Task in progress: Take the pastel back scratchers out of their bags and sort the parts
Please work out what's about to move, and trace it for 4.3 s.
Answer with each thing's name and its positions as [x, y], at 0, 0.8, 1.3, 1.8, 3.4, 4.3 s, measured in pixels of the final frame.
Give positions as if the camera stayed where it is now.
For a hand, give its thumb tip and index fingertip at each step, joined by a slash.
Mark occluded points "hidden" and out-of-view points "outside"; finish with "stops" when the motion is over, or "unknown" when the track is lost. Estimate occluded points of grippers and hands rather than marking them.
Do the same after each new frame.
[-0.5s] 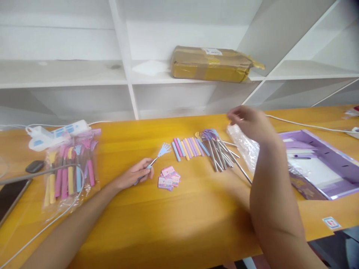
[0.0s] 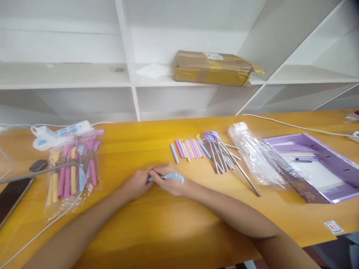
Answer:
blue claw scratcher with metal shaft: [167, 177] [163, 189] [217, 221] [223, 147] [223, 151] [223, 151]
blue handle grip: [149, 179] [144, 176] [129, 158] [131, 156] [137, 157] [173, 152]
left hand: [154, 177]/[158, 175] [149, 167]/[144, 175] [130, 158]/[131, 162] [130, 158]/[133, 160] [142, 155]/[136, 149] [147, 165]/[152, 163]
right hand: [149, 174]/[157, 183] [148, 179]/[155, 187] [192, 202]/[205, 215] [221, 146]/[225, 148] [198, 160]/[196, 161] [218, 171]/[227, 181]

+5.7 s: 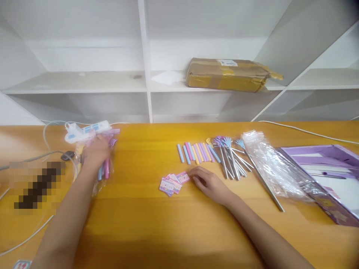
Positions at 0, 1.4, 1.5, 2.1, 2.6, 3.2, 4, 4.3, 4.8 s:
pink claw scratcher with metal shaft: hidden [165, 210] [167, 213] [195, 187] [190, 189] [187, 185] [190, 185] [193, 186] [201, 204]
pink handle grip: [107, 169] [141, 224] [140, 226] [173, 198] [171, 198] [164, 202] [165, 202] [169, 196] [175, 205]
clear plastic bag: [107, 160] [169, 208] [169, 212] [195, 186] [225, 166] [296, 158] [277, 161] stops
pink paper label: hidden [217, 165] [195, 174] hidden hidden hidden hidden hidden hidden
left hand: [112, 146]/[103, 139] [175, 219]/[184, 210] [173, 224]/[181, 220] [178, 211]/[183, 207] [179, 213]/[184, 207] [176, 199]/[179, 203] [179, 196]/[181, 202] [180, 198]/[182, 204] [183, 210]/[176, 216]
right hand: [196, 177]/[189, 177] [218, 162]/[215, 171] [204, 169]/[201, 174] [215, 169]/[213, 183] [239, 163]/[225, 165] [290, 144]/[289, 150] [248, 149]/[250, 157] [205, 183]/[213, 190] [181, 203]/[197, 210]

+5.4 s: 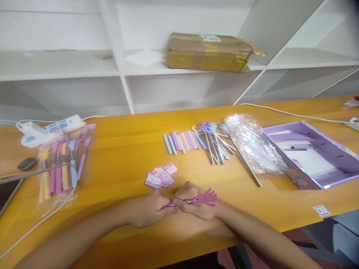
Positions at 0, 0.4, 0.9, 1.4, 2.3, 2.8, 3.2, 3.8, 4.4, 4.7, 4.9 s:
pink claw scratcher with metal shaft: [195, 200] [197, 203] [200, 206] [196, 208] [195, 201] [224, 160] [222, 144] [205, 140] [211, 144] stops
pink handle grip: [168, 205] [170, 207] [170, 210] [165, 213] [155, 201] [132, 178] [153, 200] [153, 198] stops
left hand: [177, 209]/[163, 216] [178, 211]/[164, 220] [179, 215]/[160, 219] [178, 219]/[161, 222] [159, 205]/[146, 213] [140, 185]/[126, 192] [158, 208]/[141, 206] [157, 204]/[141, 203] stops
right hand: [174, 206]/[191, 210] [177, 211]/[194, 211] [179, 213]/[199, 210] [168, 213]/[185, 217] [177, 197]/[193, 207] [213, 153]/[216, 167] [214, 143]/[217, 149] [204, 144]/[208, 143] [211, 146]/[213, 141] [213, 145]/[215, 142] [213, 144]/[216, 140]

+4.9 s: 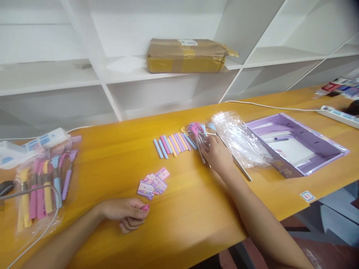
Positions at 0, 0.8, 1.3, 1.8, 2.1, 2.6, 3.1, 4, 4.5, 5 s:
pink claw scratcher with metal shaft: [200, 143] [198, 160] [198, 160] [204, 178] [207, 168] [220, 146] [218, 154] stops
pink handle grip: [145, 208] [144, 159] [156, 152] stops
pink handle grip: hidden [35, 204] [35, 204] [35, 204] [35, 204] [35, 204] [35, 204] [35, 204] [31, 207] [27, 210]
left hand: [149, 213]/[134, 216] [141, 149]/[140, 147] [142, 157]/[144, 151] [143, 160]/[147, 153] [143, 160]/[148, 154] [144, 160]/[148, 154] [144, 160]/[149, 155] [91, 147]/[90, 147] [50, 157]/[30, 161] [50, 155]/[36, 150]
right hand: [202, 145]/[205, 140] [178, 170]/[179, 174] [180, 175]/[187, 181] [202, 171]/[212, 176] [204, 164]/[209, 170] [221, 142]/[224, 148] [221, 146]/[223, 151] [206, 144]/[203, 142] [199, 149]/[197, 148] [196, 151]/[194, 151]

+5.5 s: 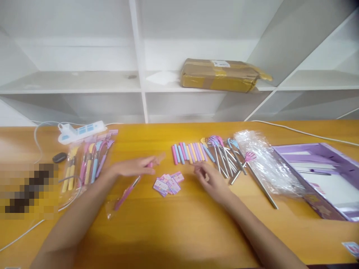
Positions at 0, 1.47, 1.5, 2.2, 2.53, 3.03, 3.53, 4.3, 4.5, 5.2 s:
pink claw scratcher with metal shaft: [137, 180] [154, 207] [154, 207] [153, 209] [149, 210] [149, 215] [168, 192] [175, 183] stops
pink handle grip: [123, 199] [130, 234] [130, 234] [129, 234] [125, 233] [123, 237] [149, 215] [153, 199] stops
clear plastic bag: [135, 184] [142, 215] [142, 215] [143, 213] [140, 213] [144, 214] [162, 195] [223, 148] [270, 138] [272, 156]
pink paper label: [155, 162] [173, 185] [173, 185] [176, 187] [176, 187] [179, 175] hidden hidden hidden hidden
left hand: [155, 170]/[156, 169] [170, 199]/[174, 194] [170, 199]/[174, 193] [171, 201]/[174, 196] [169, 202]/[172, 197] [167, 209]/[167, 205] [167, 204]/[170, 205] [168, 193]/[172, 196] stops
right hand: [197, 172]/[192, 167] [179, 188]/[174, 178] [179, 187]/[174, 178] [182, 183]/[180, 184] [183, 182]/[182, 185] [188, 175]/[180, 172] [194, 168]/[198, 179] [236, 139]/[233, 145] [274, 132]/[274, 137] [243, 159]/[248, 167]

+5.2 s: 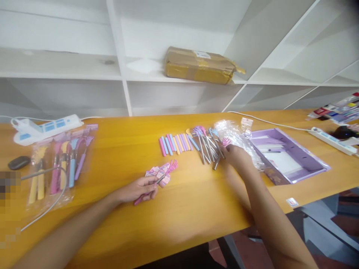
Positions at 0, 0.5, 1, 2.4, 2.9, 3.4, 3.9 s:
pink claw scratcher with metal shaft: [165, 175] [165, 174] [165, 174] [176, 190] [180, 192] [180, 193] [194, 176]
pink handle grip: [144, 196] [143, 196] [143, 196] [159, 193] [159, 197] [157, 199] [145, 202]
left hand: [159, 186]/[161, 188] [158, 186]/[161, 187] [159, 186]/[161, 188] [162, 197]/[155, 204] [164, 198]/[155, 206] [162, 200]/[151, 207] [148, 200]/[136, 205]
right hand: [221, 146]/[225, 153] [216, 141]/[217, 146] [223, 145]/[224, 146] [161, 196]/[172, 199] [166, 196]/[180, 198] [169, 194]/[184, 196] [194, 165]/[205, 174]

